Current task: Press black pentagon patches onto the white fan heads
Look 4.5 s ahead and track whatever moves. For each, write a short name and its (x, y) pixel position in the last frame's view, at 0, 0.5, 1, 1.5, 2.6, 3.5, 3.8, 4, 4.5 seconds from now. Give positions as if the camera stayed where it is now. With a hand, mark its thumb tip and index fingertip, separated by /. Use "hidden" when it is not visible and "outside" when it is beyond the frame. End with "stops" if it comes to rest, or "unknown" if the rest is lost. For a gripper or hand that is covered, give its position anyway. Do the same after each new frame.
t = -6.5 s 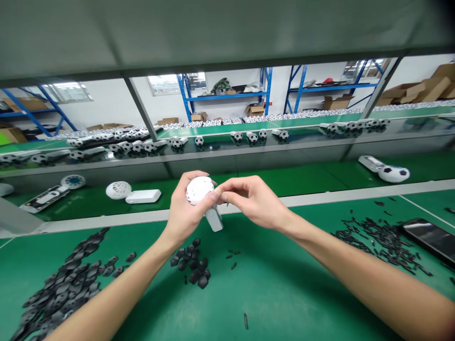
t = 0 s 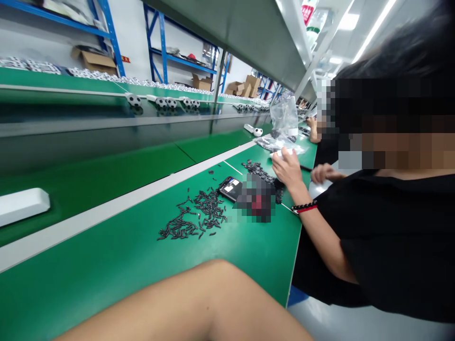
right hand: (284, 145)/(273, 150) (260, 161)/(256, 148) unknown

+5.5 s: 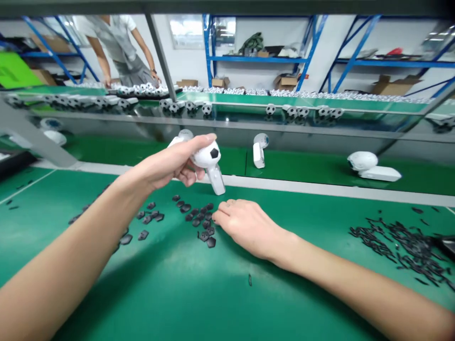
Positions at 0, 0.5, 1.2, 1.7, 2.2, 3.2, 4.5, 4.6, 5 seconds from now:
white handheld fan with round head: (210, 163) (225, 149) (230, 159) (222, 161) (212, 158) (212, 149) (217, 135) (211, 132) (210, 130)
black pentagon patch: hidden (242, 163) (238, 171) hidden hidden hidden hidden hidden hidden
black pentagon patch: hidden hidden hidden hidden (212, 243) (216, 230) hidden hidden hidden
left hand: (218, 132)/(210, 164) (231, 149)/(229, 140) (244, 156)/(238, 152) (243, 160)/(229, 154) (234, 150)/(221, 150) (215, 141)/(220, 143) (238, 167)/(229, 161) (232, 159)/(224, 155) (234, 157)/(228, 147)
right hand: (223, 215)/(221, 223) (240, 165)/(243, 167) (239, 172)/(239, 178) (241, 171)/(228, 173) (215, 240)/(211, 244) (230, 235)/(217, 248) (249, 171)/(240, 164) (250, 169)/(245, 164) (221, 226)/(216, 226)

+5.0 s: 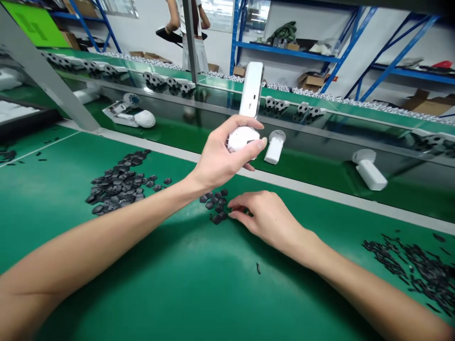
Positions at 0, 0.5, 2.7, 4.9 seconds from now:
white handheld fan with round head: (248, 111) (250, 121) hidden (257, 132)
left hand: (268, 143)/(261, 133) (256, 119)/(247, 98) unknown
right hand: (233, 213)/(228, 212) (230, 215)/(229, 222) (259, 178)/(270, 179) (261, 173)/(267, 188)

